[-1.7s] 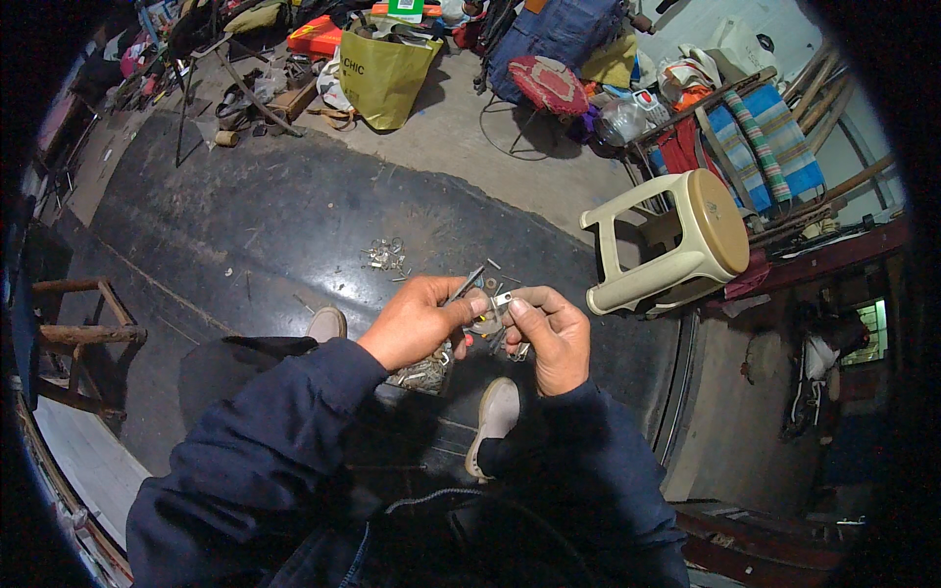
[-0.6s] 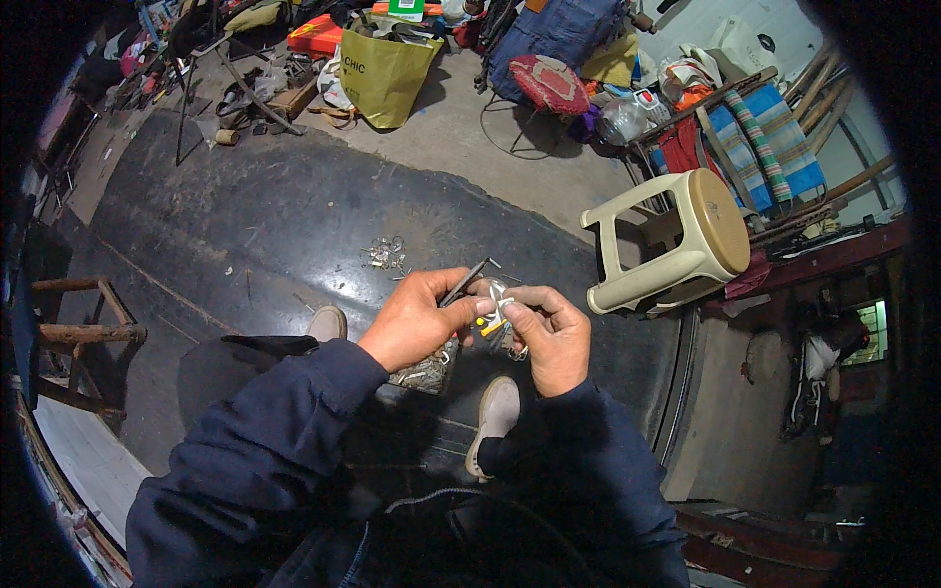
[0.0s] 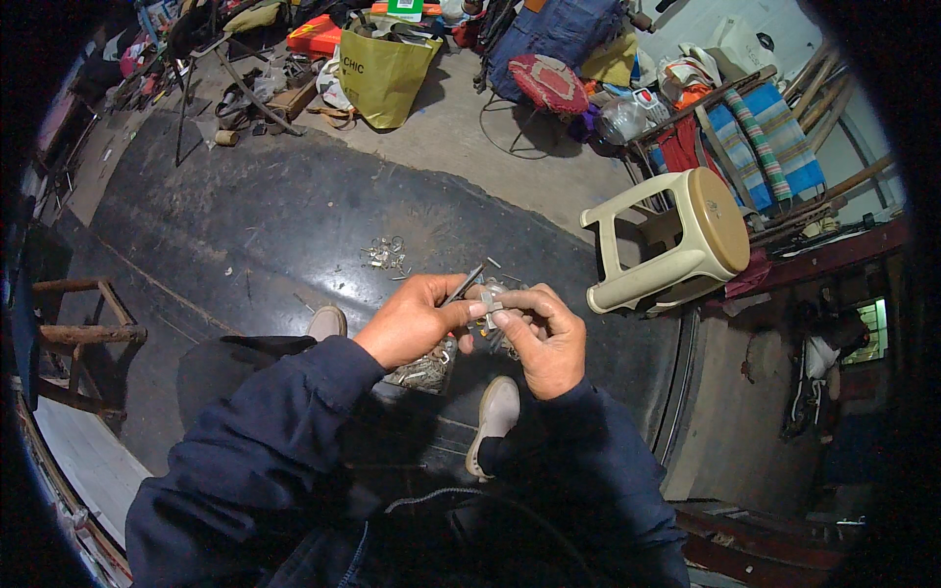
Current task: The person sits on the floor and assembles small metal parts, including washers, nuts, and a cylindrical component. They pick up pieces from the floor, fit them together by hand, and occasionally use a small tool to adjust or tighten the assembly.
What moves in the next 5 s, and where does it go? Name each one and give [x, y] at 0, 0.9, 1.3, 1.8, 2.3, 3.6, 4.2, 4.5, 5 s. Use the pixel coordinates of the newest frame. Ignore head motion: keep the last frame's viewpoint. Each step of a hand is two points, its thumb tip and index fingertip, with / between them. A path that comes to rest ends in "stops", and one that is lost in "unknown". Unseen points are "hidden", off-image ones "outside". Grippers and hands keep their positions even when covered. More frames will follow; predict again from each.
thin dark metal rod tool: [463, 285] [464, 287] [468, 295] [477, 304] [468, 313] [468, 297] [459, 282] [449, 274] [449, 273]
round shiny metal disc: [482, 300] [485, 306] [492, 323] [493, 338] [493, 329] [491, 324] [484, 297] [479, 287] [480, 281]
small flat metal bracket: [493, 304] [501, 306] [495, 293] [497, 309] [502, 301] [499, 302] [500, 292] [503, 288] [497, 293]
left hand: [484, 306]/[489, 310] [484, 297]/[493, 312] [487, 312]/[483, 321] [488, 326]/[486, 333] [489, 322]/[471, 328] [485, 310]/[473, 319] [479, 293]/[484, 306] [471, 284]/[474, 298] [471, 284]/[480, 292]
right hand: [496, 318]/[498, 304] [517, 299]/[504, 306] [510, 301]/[504, 300] [512, 304]/[512, 299] [519, 304]/[518, 290] [518, 298]/[505, 297] [519, 295]/[511, 289] [515, 300]/[511, 290] [503, 310]/[505, 296]

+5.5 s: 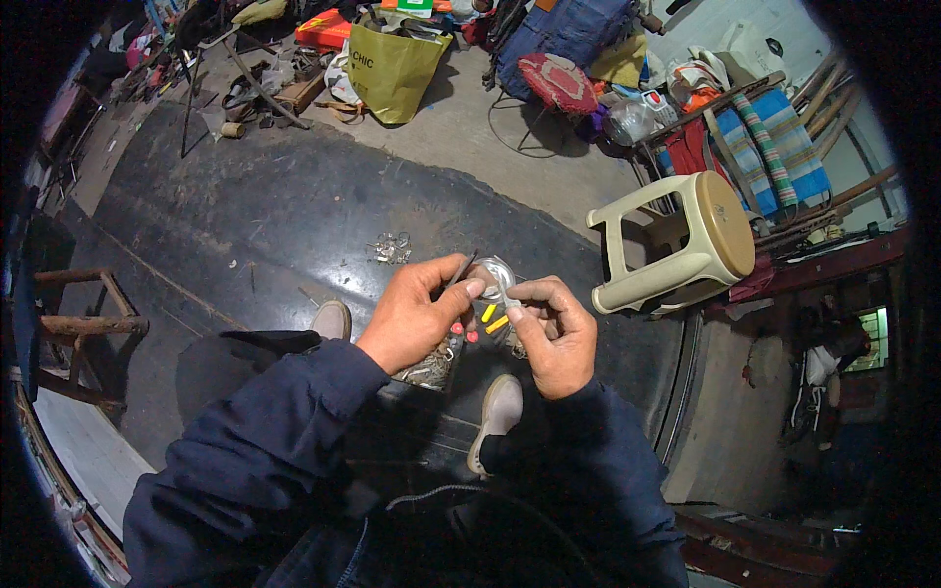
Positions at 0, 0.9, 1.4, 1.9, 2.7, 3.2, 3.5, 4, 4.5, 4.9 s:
thin dark metal rod tool: [460, 272] [455, 276] [460, 289] [461, 288] [462, 290] [459, 287] [459, 285] [457, 285] [449, 265] [443, 258]
round shiny metal disc: [491, 278] [487, 277] [491, 286] [492, 283] [493, 284] [490, 281] [488, 281] [487, 283] [481, 268] [477, 266]
small flat metal bracket: [509, 294] [517, 290] [510, 293] [508, 294] [502, 301] [502, 298] [501, 300] [502, 300] [521, 285] [559, 267]
left hand: [480, 283]/[485, 294] [481, 289]/[480, 290] [488, 302]/[481, 301] [486, 302]/[480, 300] [488, 306]/[481, 302] [487, 302]/[479, 300] [484, 300]/[473, 301] [481, 291]/[472, 301] [474, 277]/[473, 282] [464, 274]/[470, 270]
right hand: [512, 310]/[514, 295] [544, 287]/[527, 288] [541, 288]/[525, 287] [538, 291]/[523, 285] [519, 298]/[514, 293] [523, 301]/[507, 293] [516, 303]/[501, 289] [521, 300]/[502, 293] [547, 279]/[530, 278] [579, 283]/[567, 261]

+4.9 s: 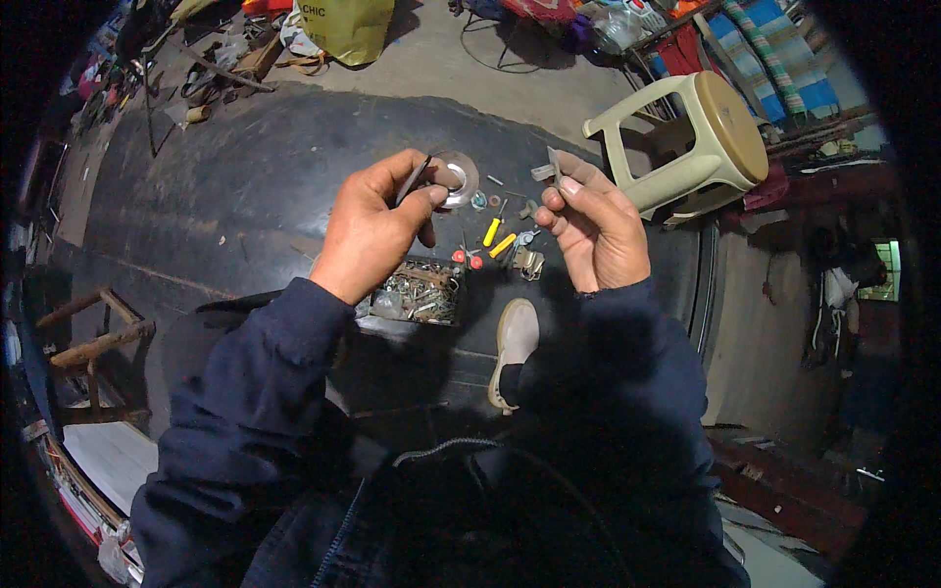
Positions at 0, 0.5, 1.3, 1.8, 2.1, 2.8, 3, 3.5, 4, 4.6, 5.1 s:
thin dark metal rod tool: [413, 178] [452, 204] [469, 213] [479, 213] [476, 213] [469, 209] [468, 207] [465, 200] [455, 202] [464, 210] [465, 212]
round shiny metal disc: [453, 179] [489, 207] [499, 213] [504, 213] [505, 210] [507, 212] [507, 217] [512, 212] [502, 202] [510, 207] [508, 206]
small flat metal bracket: [548, 168] [539, 206] [511, 211] [507, 216] [511, 224] [517, 209] [519, 209] [524, 209] [529, 208] [523, 210] [520, 212]
left hand: [440, 191]/[447, 185] [475, 214]/[484, 187] [501, 227]/[508, 200] [502, 232]/[513, 212] [504, 233]/[512, 217] [514, 243]/[495, 226] [512, 243]/[489, 213] [507, 236]/[498, 206] [501, 216]/[493, 215] [501, 223]/[502, 211] [499, 224]/[500, 207]
right hand: [574, 183]/[556, 161] [563, 214]/[545, 200] [529, 230]/[532, 215] [530, 228]/[533, 214] [532, 225]/[534, 208] [517, 229]/[514, 217] [515, 233]/[503, 222] [525, 228]/[512, 220] [531, 222]/[537, 206] [525, 224]/[534, 215] [524, 224]/[529, 213]

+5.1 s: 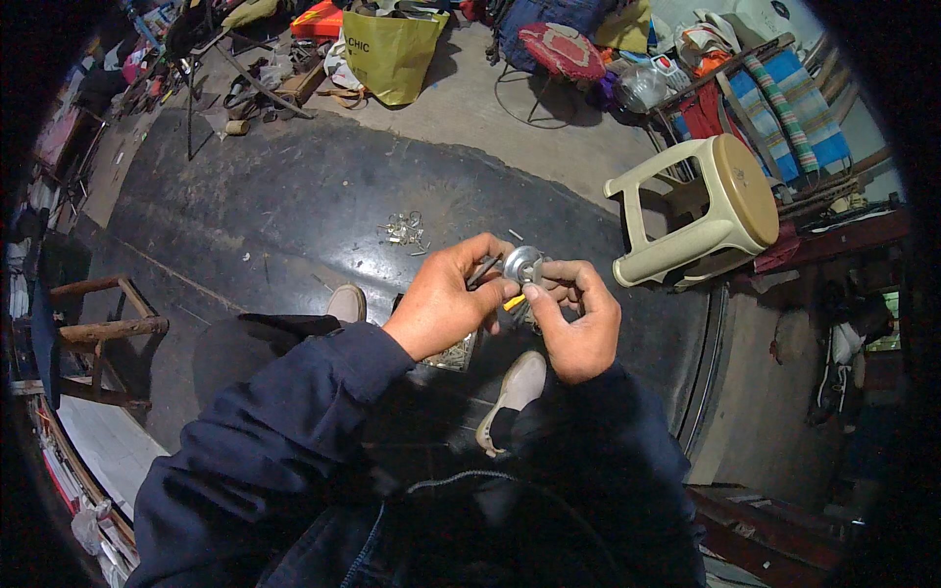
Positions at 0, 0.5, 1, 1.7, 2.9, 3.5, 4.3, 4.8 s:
small flat metal bracket: [534, 275] [533, 285] [525, 294] [532, 273] [532, 273] [546, 261] [532, 273] [523, 281]
left hand: [514, 286]/[516, 270] [514, 295]/[521, 270] [517, 282]/[516, 282] [510, 267]/[522, 272] [528, 305]/[522, 263] [530, 305]/[514, 265] [519, 310]/[511, 251] [516, 314]/[520, 256]
right hand: [536, 286]/[542, 277] [542, 275]/[549, 260] [543, 279]/[531, 271] [535, 285]/[530, 255] [544, 279]/[529, 265] [560, 273]/[544, 264] [549, 278]/[527, 260] [542, 284]/[522, 263]

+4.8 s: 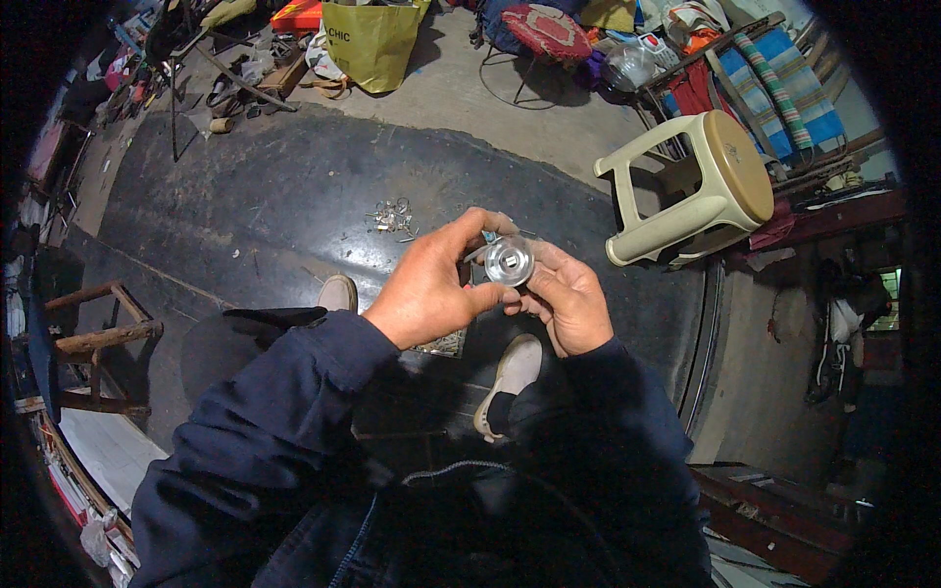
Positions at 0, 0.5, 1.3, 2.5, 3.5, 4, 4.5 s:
thin dark metal rod tool: [475, 253] [473, 249] hidden [483, 248] [485, 255] [351, 114] [181, 142]
round shiny metal disc: [509, 260] [508, 256] [521, 256] [512, 276] [503, 279] [386, 137] [208, 151]
small flat metal bracket: [510, 262] [508, 256] [522, 258] [512, 273] [506, 277] [384, 138] [207, 152]
left hand: [504, 296]/[506, 236] [510, 289]/[505, 233] [506, 268]/[523, 219] [495, 270]/[485, 269] [492, 276]/[486, 277] [375, 136]/[381, 141] [194, 151]/[209, 138]
right hand: [530, 264]/[509, 244] [543, 256]/[509, 243] [543, 263]/[519, 236] [516, 280]/[503, 249] [518, 272]/[520, 236] [517, 225]/[513, 219] [424, 246]/[428, 244]

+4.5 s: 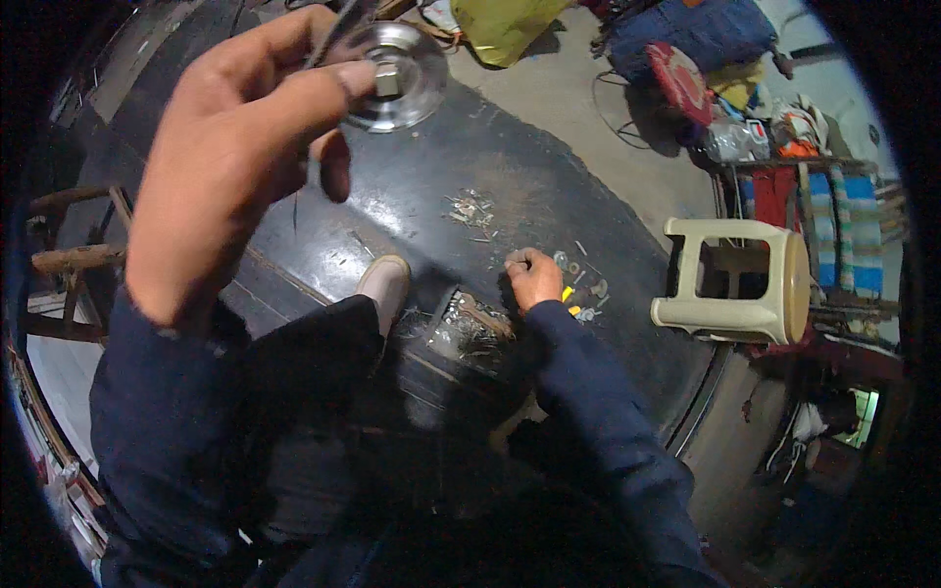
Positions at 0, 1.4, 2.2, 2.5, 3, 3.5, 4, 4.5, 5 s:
thin dark metal rod tool: [338, 32] [506, 82] [659, 254] [675, 271] [673, 276] stops
round shiny metal disc: [388, 76] [551, 132] [671, 287] [684, 302] [680, 309] stops
small flat metal bracket: [387, 78] [549, 131] [671, 287] [685, 303] [682, 310] stops
small metal pin: [579, 245] [569, 207] [612, 251] [623, 265] [624, 274] stops
left hand: [383, 68]/[380, 50] [543, 122]/[530, 130] [675, 287]/[668, 277] [687, 300]/[682, 296] [684, 306]/[676, 303] stops
right hand: [511, 261]/[513, 258] [599, 200]/[596, 195] [708, 306]/[711, 292] [717, 315]/[721, 303] [718, 329]/[722, 320] [715, 328]/[717, 319] [713, 333]/[719, 321] stops

